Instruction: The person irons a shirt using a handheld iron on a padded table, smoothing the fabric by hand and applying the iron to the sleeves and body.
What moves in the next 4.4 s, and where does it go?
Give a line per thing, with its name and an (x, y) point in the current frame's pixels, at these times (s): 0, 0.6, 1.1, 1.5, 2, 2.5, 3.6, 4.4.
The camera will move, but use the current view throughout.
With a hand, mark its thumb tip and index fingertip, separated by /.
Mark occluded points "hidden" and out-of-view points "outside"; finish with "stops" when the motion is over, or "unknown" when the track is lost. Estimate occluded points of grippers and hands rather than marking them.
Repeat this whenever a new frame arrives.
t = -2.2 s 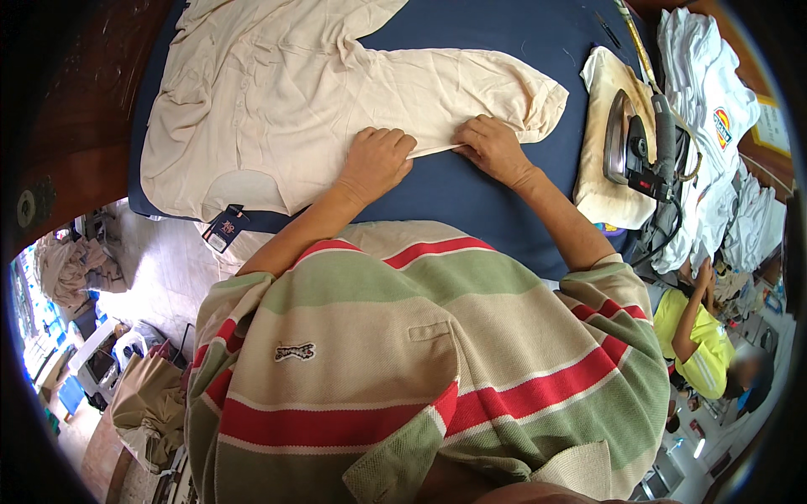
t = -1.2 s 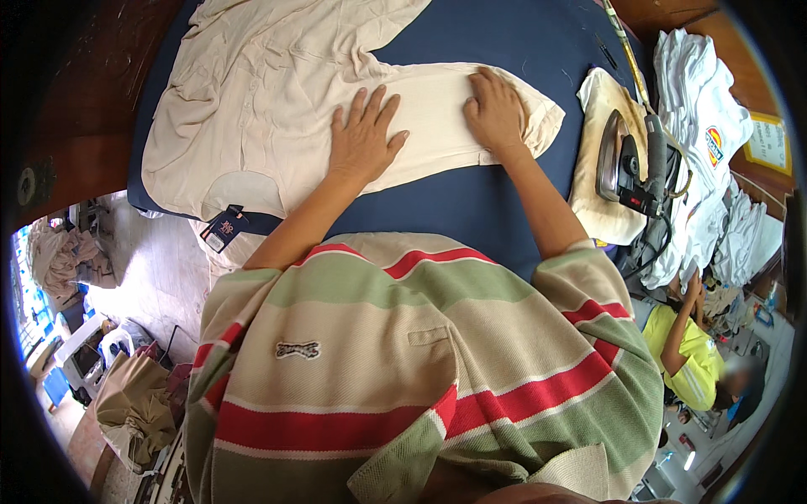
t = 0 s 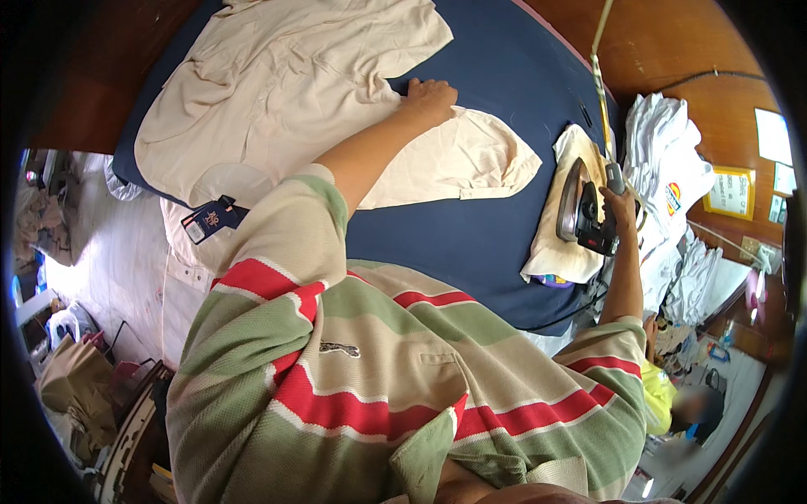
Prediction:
cream long-sleeved shirt: (284, 88) (288, 87) (273, 79) (272, 87) (278, 113) (291, 112) (287, 108) (306, 104)
black and steel steam iron: (586, 208) (574, 186) (453, 129) (441, 122) (400, 170) (390, 183) (442, 124) (460, 103)
left hand: (451, 111)/(448, 103) (455, 100)/(452, 91) (385, 96)/(387, 86) (378, 89)/(382, 76) (288, 227)/(292, 210) (270, 215)/(274, 201) (276, 219)/(278, 203) (446, 203)/(462, 197)
right hand: (603, 189)/(609, 192) (584, 174)/(599, 153) (458, 112)/(450, 84) (448, 104)/(443, 73) (422, 159)/(397, 141) (388, 170)/(358, 157) (424, 98)/(437, 78) (432, 86)/(437, 68)

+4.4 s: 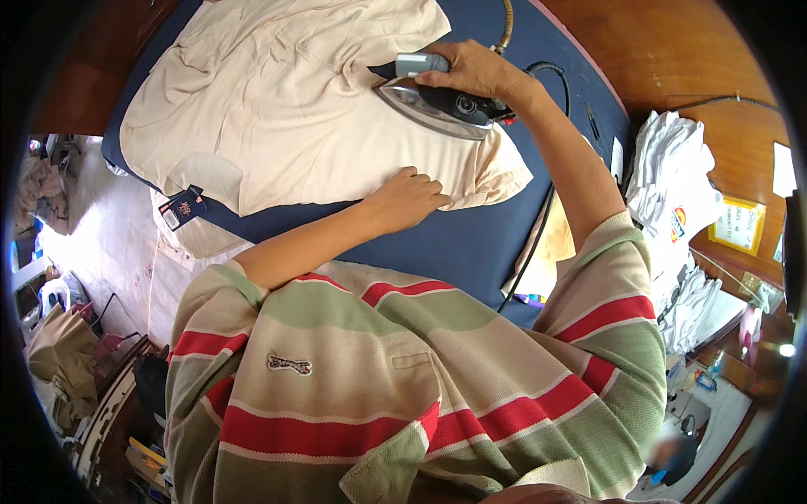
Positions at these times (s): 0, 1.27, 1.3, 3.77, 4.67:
cream long-sleeved shirt: (284, 94) (245, 90) (240, 88) outside (324, 126)
black and steel steam iron: (439, 101) (350, 195) (350, 199) (591, 224) (591, 224)
left hand: (427, 208)/(445, 202) (254, 201)/(245, 184) (270, 206)/(262, 190) unknown
right hand: (417, 80)/(427, 61) (364, 225)/(336, 207) (382, 219)/(355, 197) (761, 200)/(746, 161) (472, 259)/(472, 243)

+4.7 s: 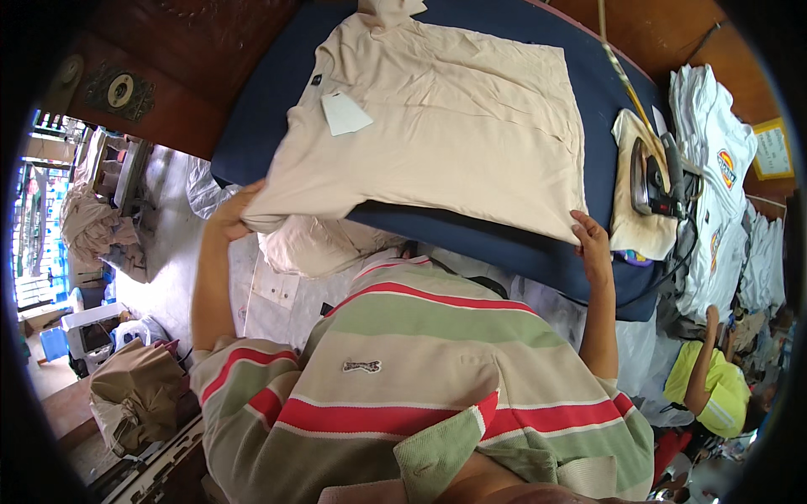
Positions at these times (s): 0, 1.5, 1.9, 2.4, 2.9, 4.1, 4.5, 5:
cream long-sleeved shirt: (441, 126) (430, 122) (444, 122) (443, 126) (449, 112) (429, 140) (401, 142) (399, 118)
black and steel steam iron: (656, 178) (656, 178) (656, 178) (656, 178) (656, 178) (655, 181) (542, 177) (321, 169)
left hand: (267, 185)/(279, 182) (319, 56)/(311, 41) (404, 42)/(411, 27) (410, 46)/(412, 33) (348, 61)/(353, 50) (388, 154)/(380, 127) (284, 157)/(273, 158) (280, 194)/(288, 201)
right hand: (574, 226)/(571, 215) (568, 81)/(575, 85) (573, 77)/(580, 78) (570, 75)/(574, 73) (540, 97)/(550, 78) (665, 162)/(673, 166) (549, 164)/(545, 131) (311, 151)/(301, 129)

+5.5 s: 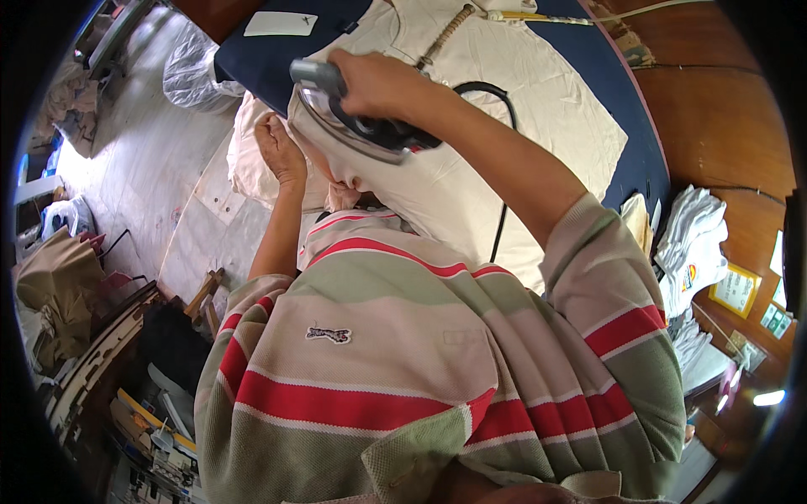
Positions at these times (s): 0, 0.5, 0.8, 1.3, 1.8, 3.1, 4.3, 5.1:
cream long-sleeved shirt: (473, 151) (471, 130) (476, 189) (489, 146) (478, 115) stops
black and steel steam iron: (357, 116) (512, 207) (473, 162) (563, 234) (543, 170) (452, 39) (517, 113) (470, 122)
left hand: (274, 117)/(274, 111) (350, 93)/(337, 64) (345, 90)/(333, 61) (340, 91)/(328, 62) (422, 80)/(433, 54) (450, 146)/(471, 123) (411, 61)/(418, 37) (403, 60)/(412, 37)
right hand: (350, 99)/(339, 67) (516, 202)/(526, 167) (465, 142)/(467, 111) (563, 225)/(578, 196) (541, 168)/(545, 137) (435, 27)/(440, 6) (506, 96)/(521, 94) (464, 109)/(477, 96)

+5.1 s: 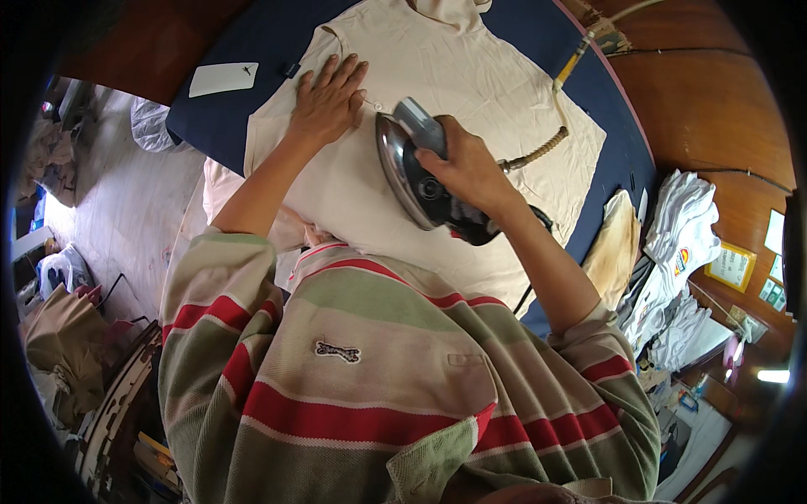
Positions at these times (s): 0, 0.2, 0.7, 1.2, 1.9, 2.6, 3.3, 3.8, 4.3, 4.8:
cream long-sleeved shirt: (441, 107) (441, 107) (441, 107) (441, 107) (441, 107) (413, 123) (401, 126) (388, 123) (389, 118) (418, 124)
black and steel steam iron: (425, 174) (422, 178) (442, 191) (484, 163) (510, 136) (402, 25) (370, 41) (330, 74) (398, 39) (402, 46)
left hand: (356, 92)/(363, 64) (350, 90)/(358, 63) (347, 89)/(357, 62) (374, 108)/(379, 74) (374, 121)/(379, 75) (316, 34)/(309, 28) (255, 132)/(246, 134) (258, 132)/(250, 134) (260, 133)/(252, 136) (274, 112)/(256, 94)
right hand: (421, 151)/(435, 128) (421, 157)/(437, 140) (445, 171)/(456, 150) (486, 125)/(503, 132) (514, 102)/(522, 102) outside (333, 22)/(342, 2) (319, 79)/(309, 62) (374, 19)/outside (370, 21)/(381, 8)

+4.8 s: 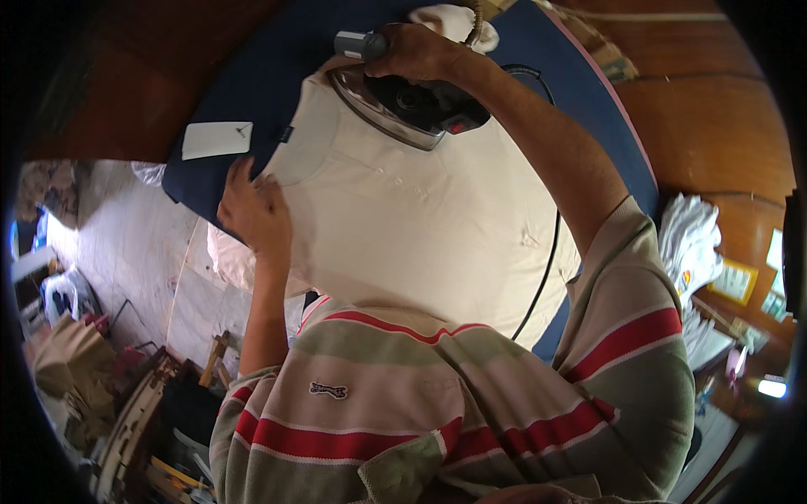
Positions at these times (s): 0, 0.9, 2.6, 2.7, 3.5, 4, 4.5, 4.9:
cream long-sleeved shirt: (422, 208) (483, 197) (527, 245) stops
black and steel steam iron: (401, 101) (584, 171) (579, 158) (576, 150) (546, 203) (560, 213) (567, 167) (526, 111)
left hand: (272, 180)/(251, 162) (495, 71)/(489, 67) (486, 84)/(489, 57) (488, 83)/(492, 56) (540, 303)/(555, 279) (541, 301)/(556, 278) (548, 309)/(561, 290) (471, 219)/(483, 203)
right hand: (365, 75)/(376, 55) (591, 149)/(595, 139) (580, 130)/(584, 118) (580, 121)/(581, 114) (542, 188)/(540, 162) (562, 202)/(558, 173) (571, 141)/(571, 116) (528, 73)/(532, 57)

